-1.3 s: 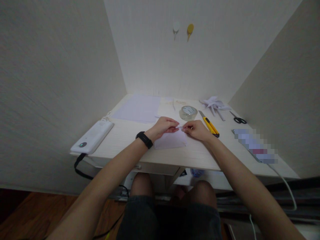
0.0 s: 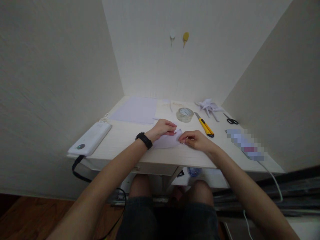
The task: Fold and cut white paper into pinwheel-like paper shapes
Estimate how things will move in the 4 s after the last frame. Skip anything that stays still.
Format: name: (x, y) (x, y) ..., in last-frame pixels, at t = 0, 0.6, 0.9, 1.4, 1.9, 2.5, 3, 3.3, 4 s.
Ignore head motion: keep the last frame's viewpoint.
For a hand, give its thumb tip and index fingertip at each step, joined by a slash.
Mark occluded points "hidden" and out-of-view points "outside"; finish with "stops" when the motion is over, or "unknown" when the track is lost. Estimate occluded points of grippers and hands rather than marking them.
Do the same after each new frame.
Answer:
white paper sheet with pinwheel blades: (170, 139) (170, 138) (170, 138) (173, 138) (173, 137) (173, 133) (174, 131) (173, 129) (174, 134)
right hand: (181, 142)/(179, 143) (181, 143)/(179, 140) (180, 145)/(180, 139) (181, 138)/(182, 133) (182, 134)/(183, 128) (181, 134)/(183, 127) (181, 134)/(183, 128) (181, 134)/(183, 127) (181, 133)/(184, 126)

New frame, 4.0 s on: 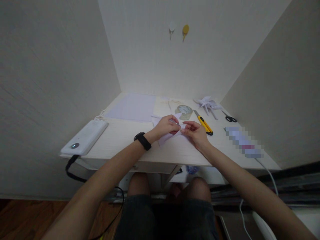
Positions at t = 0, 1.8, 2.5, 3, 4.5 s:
white paper sheet with pinwheel blades: (173, 132) (173, 134) (167, 135) (167, 136) (171, 142)
left hand: (181, 128)/(178, 123) (169, 128)/(171, 121) (160, 122)/(159, 120) (165, 126)/(167, 120) (167, 137)/(166, 137)

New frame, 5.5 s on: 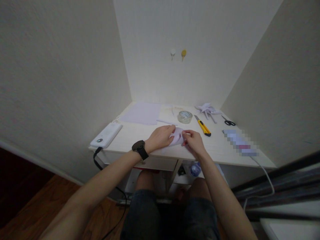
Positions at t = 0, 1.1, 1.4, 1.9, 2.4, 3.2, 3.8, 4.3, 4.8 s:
left hand: (172, 137)/(174, 134) (174, 136)/(177, 134) (174, 135)/(177, 134) (176, 140)/(176, 136) (174, 130)/(177, 130) (174, 127)/(172, 127) (175, 127)/(173, 127) (175, 129)/(174, 128) (174, 129)/(174, 128)
right hand: (179, 134)/(177, 134) (182, 131)/(183, 129) (181, 131)/(182, 130) (182, 130)/(182, 129) (182, 128)/(181, 127) stops

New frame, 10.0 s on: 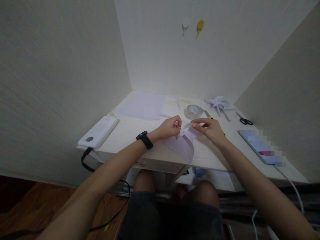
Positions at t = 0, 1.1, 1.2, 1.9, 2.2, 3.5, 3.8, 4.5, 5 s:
white paper sheet with pinwheel blades: (183, 142) (184, 150) (181, 141) (187, 128) (185, 130) (188, 129) (189, 129) (191, 137) (192, 145)
left hand: (177, 132)/(180, 127) (177, 127)/(177, 125) (176, 119)/(174, 120) (178, 128)/(178, 118) (177, 125)/(178, 121) (175, 129)/(178, 123) (172, 129)/(177, 123) (177, 137)/(178, 137) (180, 144)/(179, 147)
right hand: (191, 125)/(191, 124) (190, 141)/(182, 138) (192, 133)/(186, 131) (196, 131)/(197, 117) (191, 131)/(190, 122) (198, 131)/(196, 124) (202, 132)/(199, 125) (203, 137)/(196, 131) (197, 140)/(191, 134)

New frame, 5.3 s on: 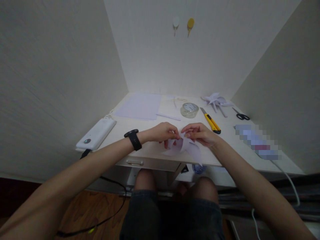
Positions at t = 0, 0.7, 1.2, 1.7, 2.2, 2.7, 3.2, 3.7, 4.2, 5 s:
white paper sheet with pinwheel blades: (183, 145) (181, 139) (178, 139) (180, 142) (184, 146) (184, 145) (181, 144) (180, 141) stops
left hand: (180, 138)/(178, 141) (168, 136)/(171, 132) (154, 145)/(162, 140) (167, 138)/(169, 138) (174, 137)/(173, 139) (177, 144)/(177, 144) (173, 139)/(176, 141) (173, 136)/(175, 135) (174, 134)/(174, 133) (176, 133)/(176, 132)

